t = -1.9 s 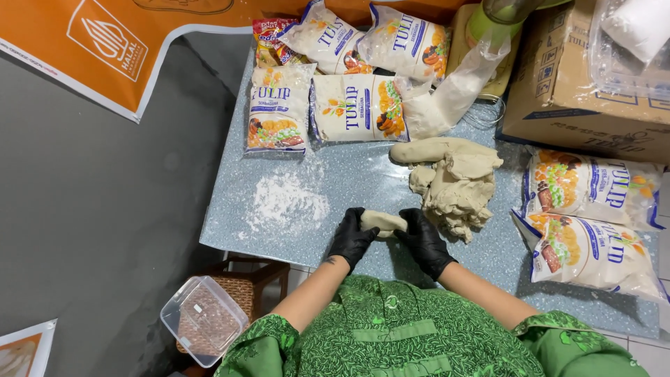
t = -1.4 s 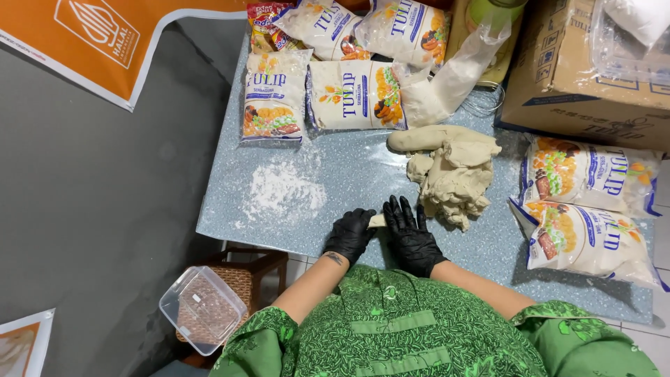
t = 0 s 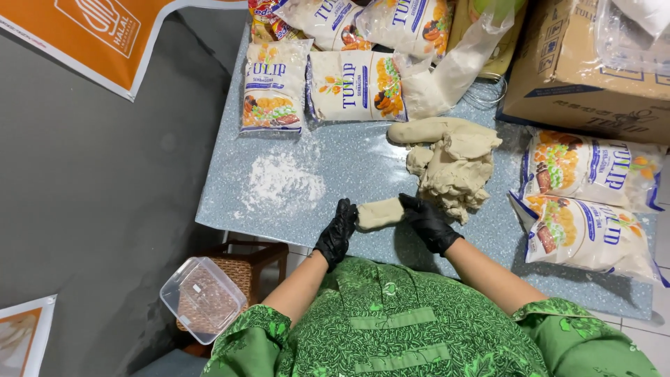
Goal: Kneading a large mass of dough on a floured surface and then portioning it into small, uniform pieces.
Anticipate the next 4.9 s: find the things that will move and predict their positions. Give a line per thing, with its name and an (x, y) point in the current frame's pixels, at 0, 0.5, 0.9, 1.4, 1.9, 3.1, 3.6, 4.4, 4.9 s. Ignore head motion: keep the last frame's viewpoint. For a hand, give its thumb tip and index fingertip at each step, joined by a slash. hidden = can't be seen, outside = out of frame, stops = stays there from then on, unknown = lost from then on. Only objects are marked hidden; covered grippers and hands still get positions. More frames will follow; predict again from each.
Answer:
small beige dough piece: (380, 214) (382, 220) (380, 221) (380, 208) (380, 220) (368, 220) (372, 216) (376, 214) (380, 217)
left hand: (345, 230)/(353, 201) (367, 215)/(365, 212) (376, 236)/(370, 203) (367, 221)/(373, 204) (367, 240)/(375, 208) (364, 209)/(371, 207) (372, 207)/(383, 208) (370, 207)/(375, 202) (375, 209)/(382, 205)
right hand: (403, 213)/(400, 192) (387, 217)/(389, 206) (384, 210)/(384, 207) (391, 215)/(387, 202) (408, 230)/(402, 213) (385, 207)/(385, 204) (395, 210)/(393, 206) (411, 248)/(417, 241) (396, 213)/(399, 210)

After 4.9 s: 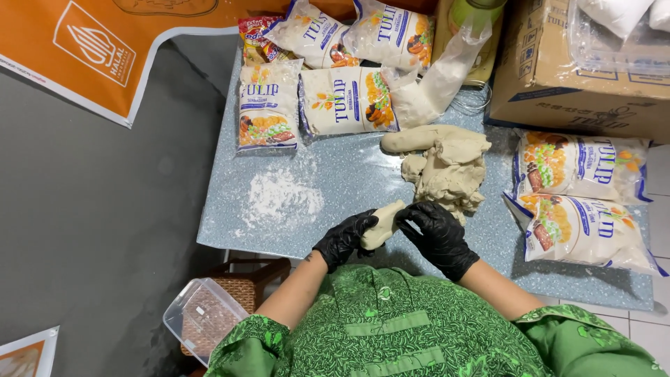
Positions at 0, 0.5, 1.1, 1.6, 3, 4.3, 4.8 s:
left hand: (378, 217)/(384, 212) (382, 223)/(386, 216) (378, 215)/(384, 201) (368, 237)/(361, 198) (365, 234)/(353, 218) (374, 239)/(366, 216) (379, 234)/(383, 209)
right hand: (399, 220)/(401, 216) (389, 221)/(394, 222) (433, 253)/(433, 240) (430, 244)/(434, 238) (412, 218)/(406, 217) (389, 233)/(396, 212) (389, 228)/(390, 201)

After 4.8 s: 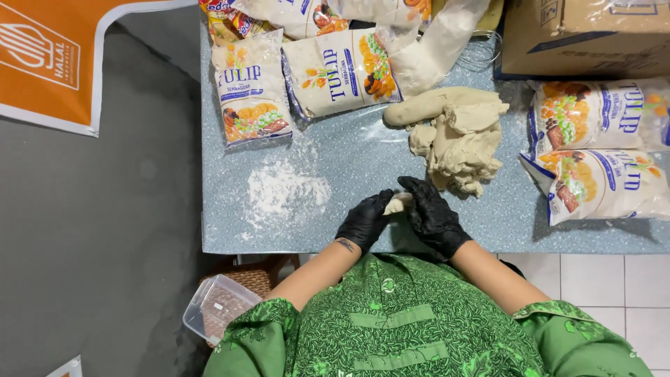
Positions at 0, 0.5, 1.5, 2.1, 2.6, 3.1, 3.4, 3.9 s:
small beige dough piece: (397, 203) (383, 204) (390, 194) (385, 198) (387, 196) (395, 217) (380, 203) (305, 253)
left hand: (392, 217)/(393, 190) (389, 209)/(382, 193) (390, 216)/(384, 181) (403, 215)/(400, 181) (395, 217)/(380, 178) (392, 227)/(392, 204) (379, 207)/(362, 187) (303, 254)/(296, 243)
right hand: (403, 210)/(400, 181) (384, 184)/(389, 185) (393, 214)/(394, 176) (418, 208)/(416, 171) (405, 201)/(393, 175) (395, 226)/(386, 205) (386, 215)/(381, 202) (316, 260)/(305, 249)

